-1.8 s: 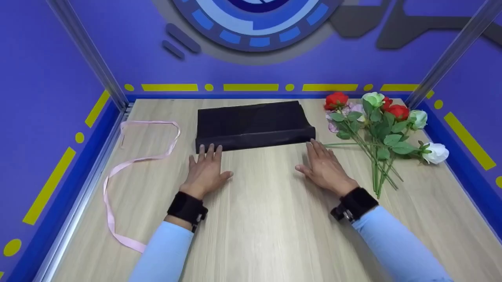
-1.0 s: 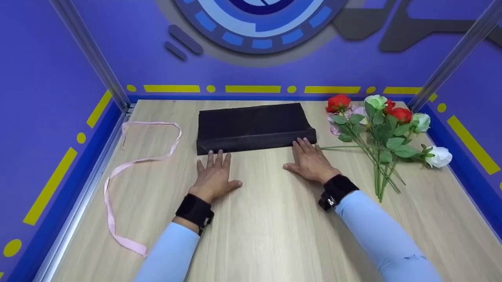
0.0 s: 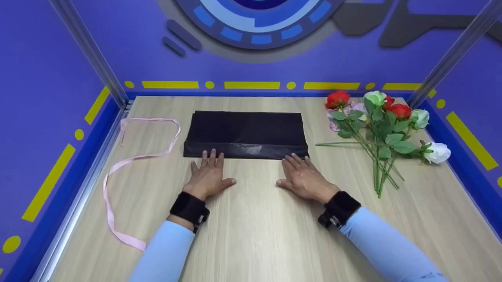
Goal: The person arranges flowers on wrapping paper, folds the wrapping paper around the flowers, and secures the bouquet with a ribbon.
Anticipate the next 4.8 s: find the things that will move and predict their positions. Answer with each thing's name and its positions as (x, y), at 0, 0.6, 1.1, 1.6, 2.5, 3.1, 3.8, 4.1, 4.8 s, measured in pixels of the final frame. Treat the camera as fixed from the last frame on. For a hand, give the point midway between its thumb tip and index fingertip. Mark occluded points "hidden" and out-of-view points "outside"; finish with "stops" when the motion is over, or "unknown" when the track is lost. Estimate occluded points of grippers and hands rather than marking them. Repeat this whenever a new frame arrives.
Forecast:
black wrapping paper: (246, 135) (252, 143) (254, 154) (254, 154) (257, 149) (241, 159) (254, 162) (257, 165) (260, 167)
right hand: (283, 173) (280, 193) (302, 169) (312, 161) (304, 151) (271, 195) (293, 184) (295, 187) (300, 184)

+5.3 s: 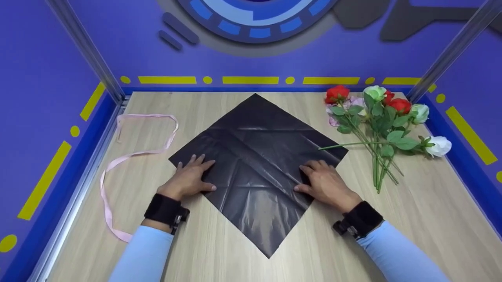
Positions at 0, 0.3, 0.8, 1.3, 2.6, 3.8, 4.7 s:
white rose: (395, 143) (395, 143) (395, 143) (395, 143) (381, 124) (251, 125) (256, 123)
right hand: (301, 179) (302, 179) (309, 175) (332, 161) (339, 145) (268, 162) (269, 167)

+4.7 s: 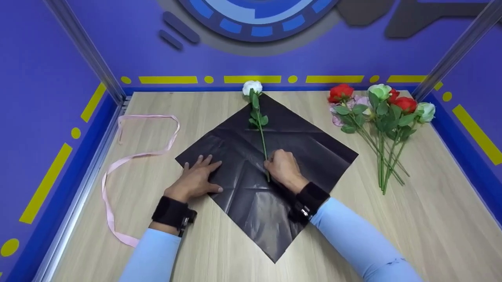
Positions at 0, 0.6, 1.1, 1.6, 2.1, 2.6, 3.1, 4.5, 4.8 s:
right hand: (272, 168) (262, 168) (263, 169) (263, 170) (264, 170) (263, 169) (283, 167) (384, 159) (383, 155)

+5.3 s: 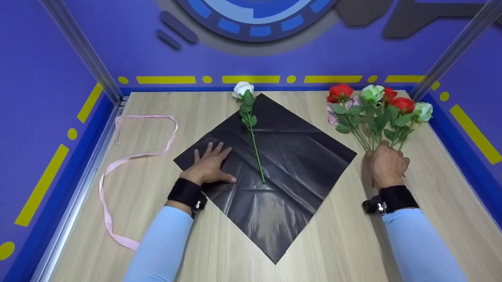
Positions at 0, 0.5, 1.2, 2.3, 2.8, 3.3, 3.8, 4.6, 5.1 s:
red rose: (358, 130) (359, 128) (362, 126) (323, 108) (274, 121) (263, 126) stops
right hand: (378, 155) (380, 151) (381, 149) (326, 141) (276, 151) (266, 153) (266, 154) (282, 154) (319, 153)

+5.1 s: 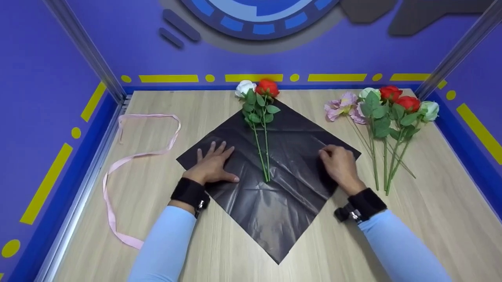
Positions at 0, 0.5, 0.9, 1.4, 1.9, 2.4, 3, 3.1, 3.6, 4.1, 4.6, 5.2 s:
pale green rose: (373, 131) (373, 131) (373, 131) (373, 132) (379, 126) (385, 101) (308, 110) (301, 116) (281, 122) stops
right hand: (323, 153) (374, 153) (376, 158) (380, 163) (384, 157) (379, 138) (305, 142) (298, 145) (279, 150) (278, 151) (277, 151) (281, 150)

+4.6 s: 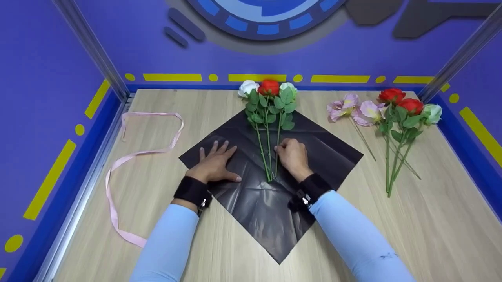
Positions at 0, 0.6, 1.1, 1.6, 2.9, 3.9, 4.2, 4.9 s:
red rose: (388, 134) (388, 134) (388, 134) (388, 134) (388, 134) (387, 134) (387, 134) (399, 115)
right hand: (280, 151) (284, 150) (305, 155) (340, 154) (398, 158) (391, 166) (391, 163) (394, 152)

